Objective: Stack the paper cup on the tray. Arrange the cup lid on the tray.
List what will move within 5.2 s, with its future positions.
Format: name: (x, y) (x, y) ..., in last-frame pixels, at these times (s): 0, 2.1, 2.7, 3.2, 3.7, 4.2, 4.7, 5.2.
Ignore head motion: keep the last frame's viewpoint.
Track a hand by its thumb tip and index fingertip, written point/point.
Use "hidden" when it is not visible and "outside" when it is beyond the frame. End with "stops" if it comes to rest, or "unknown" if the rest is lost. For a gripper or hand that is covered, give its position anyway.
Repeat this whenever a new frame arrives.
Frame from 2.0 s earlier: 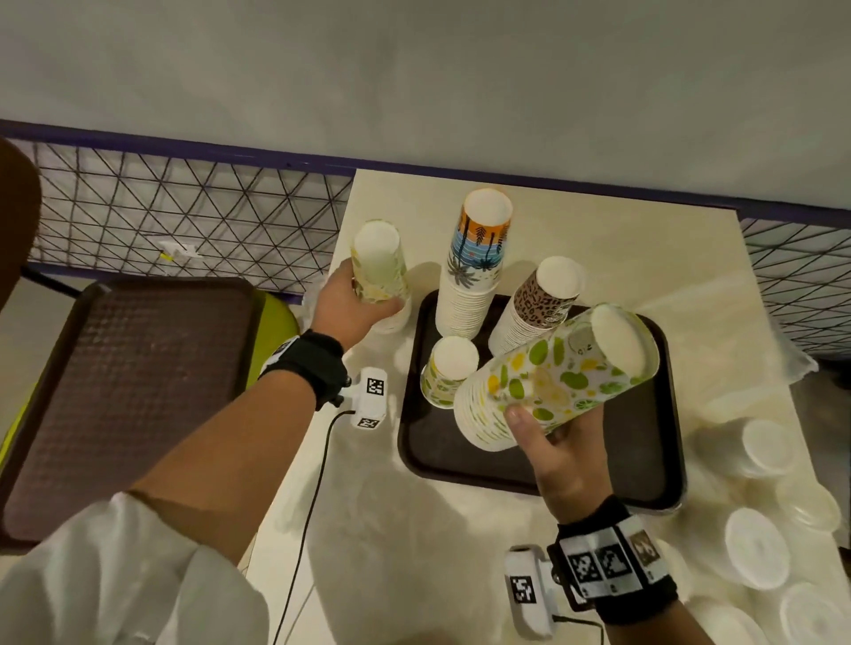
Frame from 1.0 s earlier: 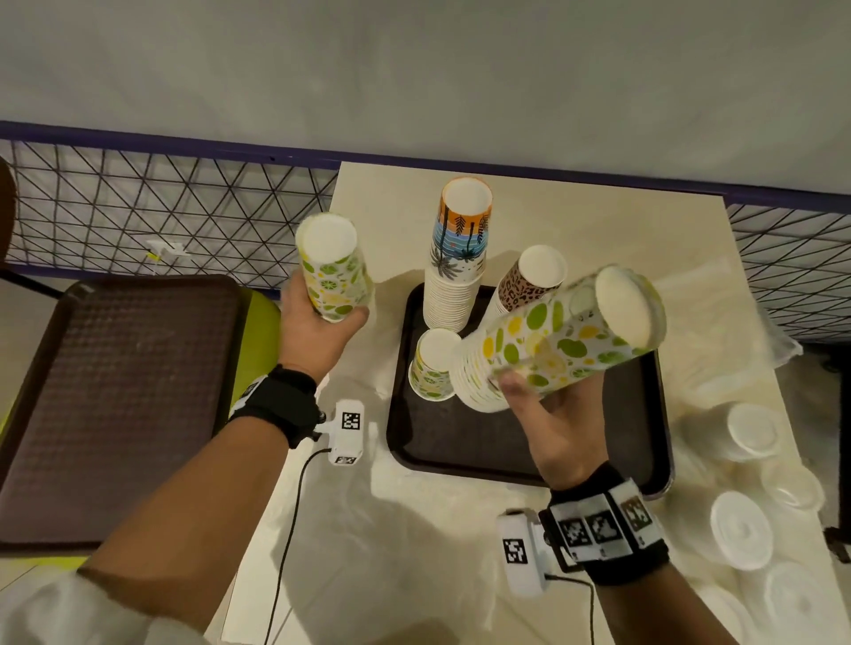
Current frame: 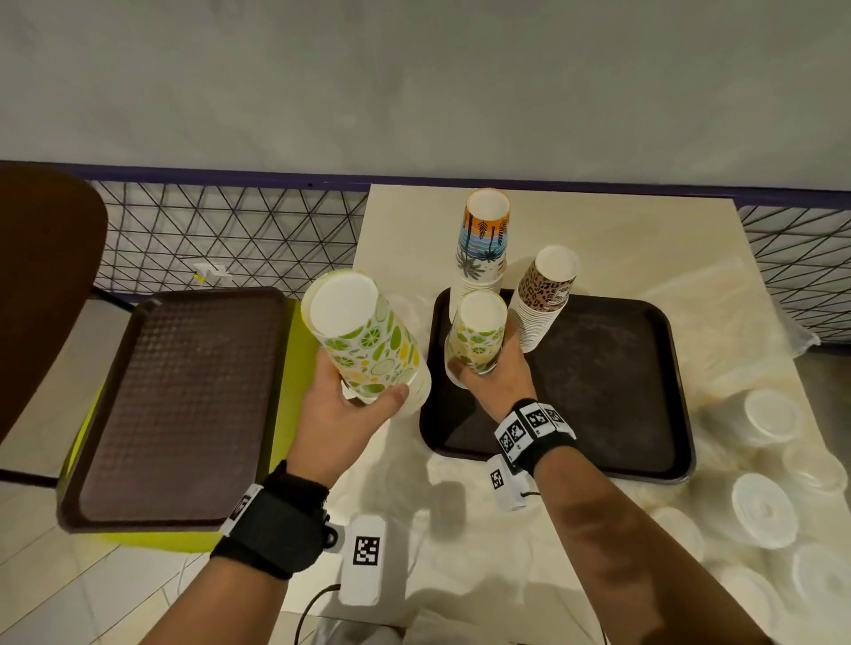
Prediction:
stack of lemon-print paper cups: (476, 332) (470, 353) stops
stack of lemon-print paper cups: (364, 338) hidden hidden (481, 303) stops
small stack of white lids: (746, 594) (746, 594) (746, 594) hidden hidden hidden (726, 591) (730, 596)

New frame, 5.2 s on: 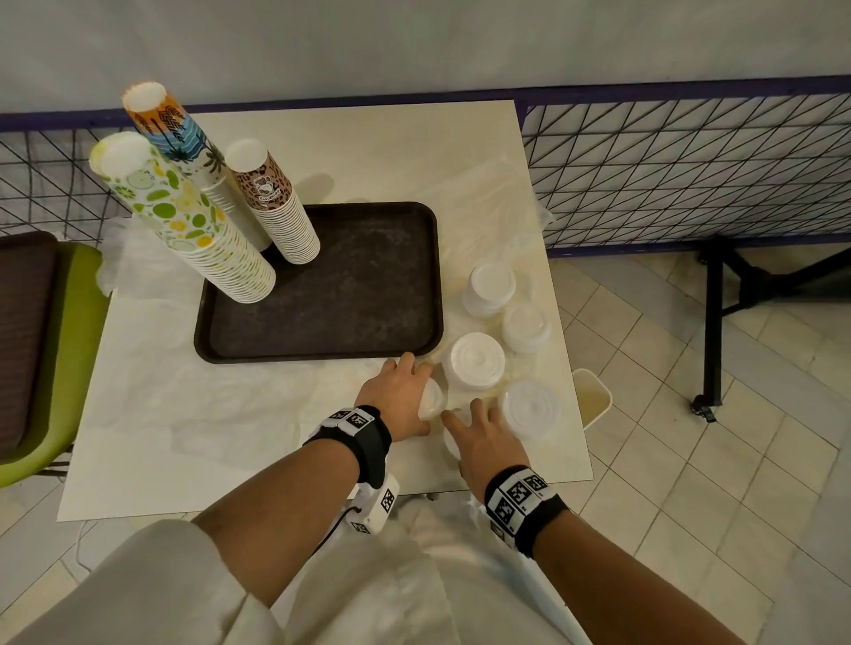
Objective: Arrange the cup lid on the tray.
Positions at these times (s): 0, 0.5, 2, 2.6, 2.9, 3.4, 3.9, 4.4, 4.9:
small stack of white lids: (424, 396) (424, 394) (324, 319) (347, 309) (350, 311) (353, 312) (365, 300) stops
small stack of white lids: (460, 434) (460, 438) (377, 306) (392, 305) (397, 301) (400, 292) (402, 273) stops
left hand: (426, 431)/(423, 376) (430, 428)/(421, 376) (341, 337)/(317, 298) (364, 325)/(360, 288) (366, 322)/(362, 299) (360, 329)/(353, 295) (374, 317)/(366, 286) (392, 327)/(385, 302) (490, 378)/(484, 331)
right hand: (465, 460)/(449, 410) (457, 470)/(444, 418) (368, 334)/(365, 284) (383, 330)/(378, 289) (395, 321)/(380, 289) (398, 310)/(384, 276) (394, 294)/(380, 250) (469, 248)/(452, 223) (533, 382)/(531, 355)

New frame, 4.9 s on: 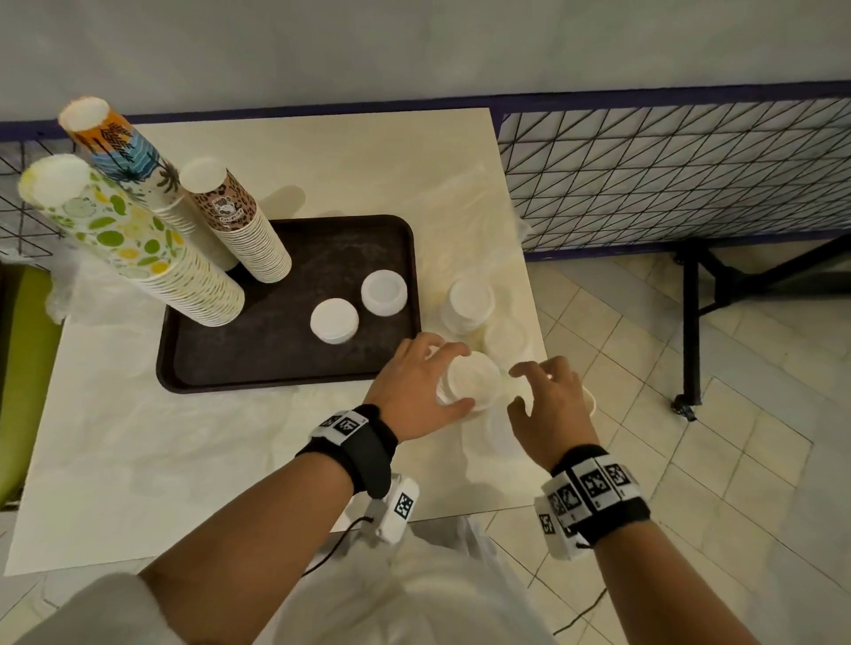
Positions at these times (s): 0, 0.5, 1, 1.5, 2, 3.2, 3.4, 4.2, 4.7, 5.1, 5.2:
large stack of white lids: (469, 380) (460, 381) (462, 381) (464, 385) (464, 393) (458, 406) (453, 408) (288, 328) (278, 316) stops
large stack of white lids: (505, 428) (502, 429) (507, 428) (507, 427) (506, 426) (500, 430) (501, 430) (377, 254) (357, 233) (373, 241) (371, 241)
left hand: (471, 403)/(463, 353) (439, 381)/(453, 359) (480, 414)/(457, 337) (475, 421)/(459, 348) (459, 427)/(471, 355) (472, 409)/(448, 366) (466, 407)/(441, 367) (300, 315)/(278, 299) (290, 311)/(268, 292) stops
right hand: (515, 404)/(512, 376) (483, 450)/(515, 390) (482, 448)/(502, 394) (476, 443)/(501, 392) (480, 451)/(501, 397) (472, 453)/(488, 400) (474, 451)/(493, 399) (357, 278)/(375, 223) (340, 259)/(359, 208) (352, 269)/(367, 217) (348, 268)/(365, 217)

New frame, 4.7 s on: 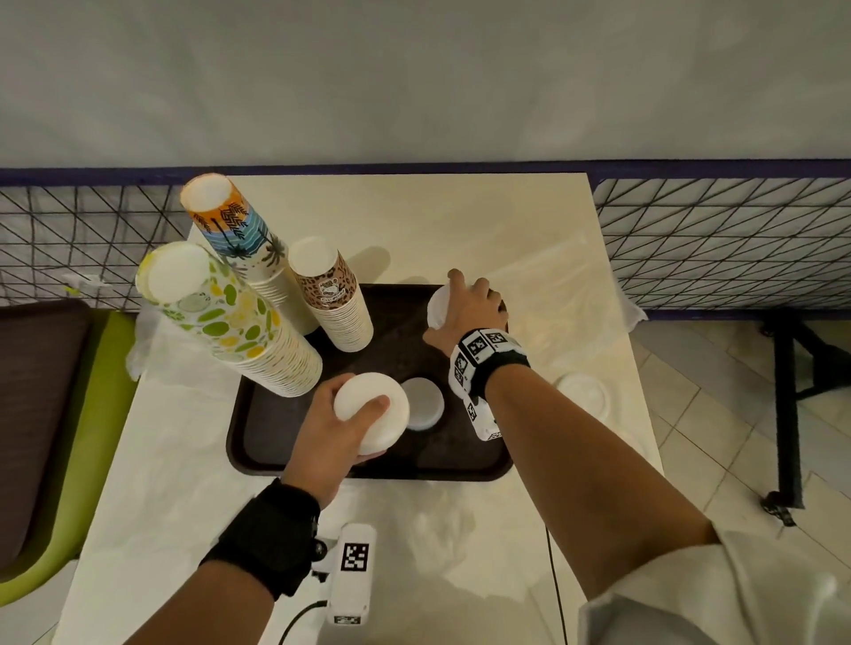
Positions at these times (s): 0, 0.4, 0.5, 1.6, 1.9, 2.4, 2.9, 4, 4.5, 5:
large stack of white lids: (371, 411) (369, 410) (369, 410) (387, 375) (388, 372) (410, 338) hidden hidden (401, 347) (401, 347)
large stack of white lids: (451, 309) (463, 315) stops
left hand: (381, 403)/(358, 376) (378, 399)/(354, 374) (380, 400)/(355, 376) (390, 380)/(358, 332) (388, 381)/(359, 333) (366, 374)/(364, 353) unknown
right hand: (429, 336)/(454, 281) (438, 345)/(458, 289) (434, 344)/(456, 288) (377, 426)/(371, 344) (382, 420)/(373, 342) (399, 379)/(397, 306) unknown

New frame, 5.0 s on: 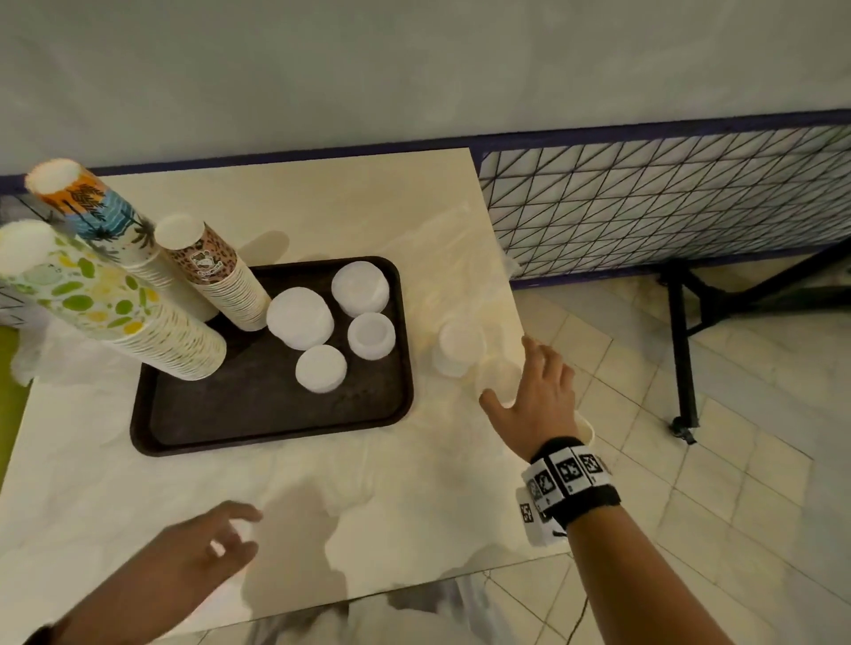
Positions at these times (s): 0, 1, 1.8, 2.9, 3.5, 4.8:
stack of white lids: (459, 346) (468, 353) (457, 362) (455, 378) (447, 377) (149, 465)
stack of off-white lids: (499, 379) (494, 382) (497, 384) (501, 396) (524, 396) (230, 394)

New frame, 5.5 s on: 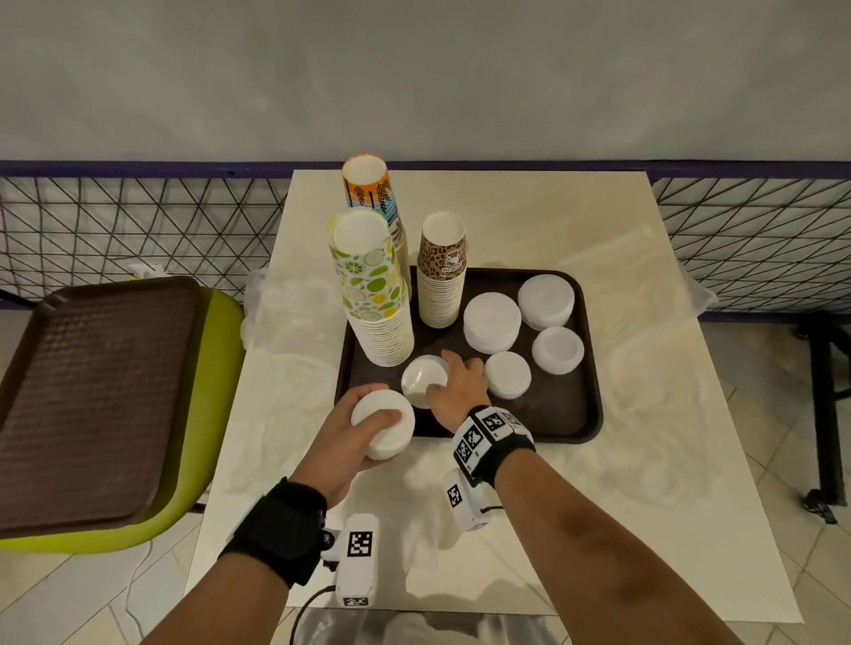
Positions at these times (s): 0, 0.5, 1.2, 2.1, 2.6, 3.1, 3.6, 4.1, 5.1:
stack of white lids: (382, 423) (382, 424) (373, 416) (381, 397) (374, 392) stops
stack of off-white lids: (425, 380) (429, 374) (430, 375) (438, 378) (438, 378) (438, 378) (438, 378) (438, 378) (448, 377)
left hand: (394, 415)/(390, 389) (398, 414)/(389, 390) (388, 405)/(381, 383) (390, 388)/(387, 369) (364, 378)/(368, 369) (362, 383)/(357, 363) (360, 380)/(356, 364) (341, 378)/(334, 357) (454, 392)/(457, 361)
right hand: (433, 388)/(444, 354) (434, 376)/(447, 353) (416, 403)/(432, 346) (390, 391)/(388, 392) (379, 392)/(378, 386) (387, 399)/(394, 394) (387, 398)/(395, 392) (450, 425)/(444, 416) (511, 402)/(497, 373)

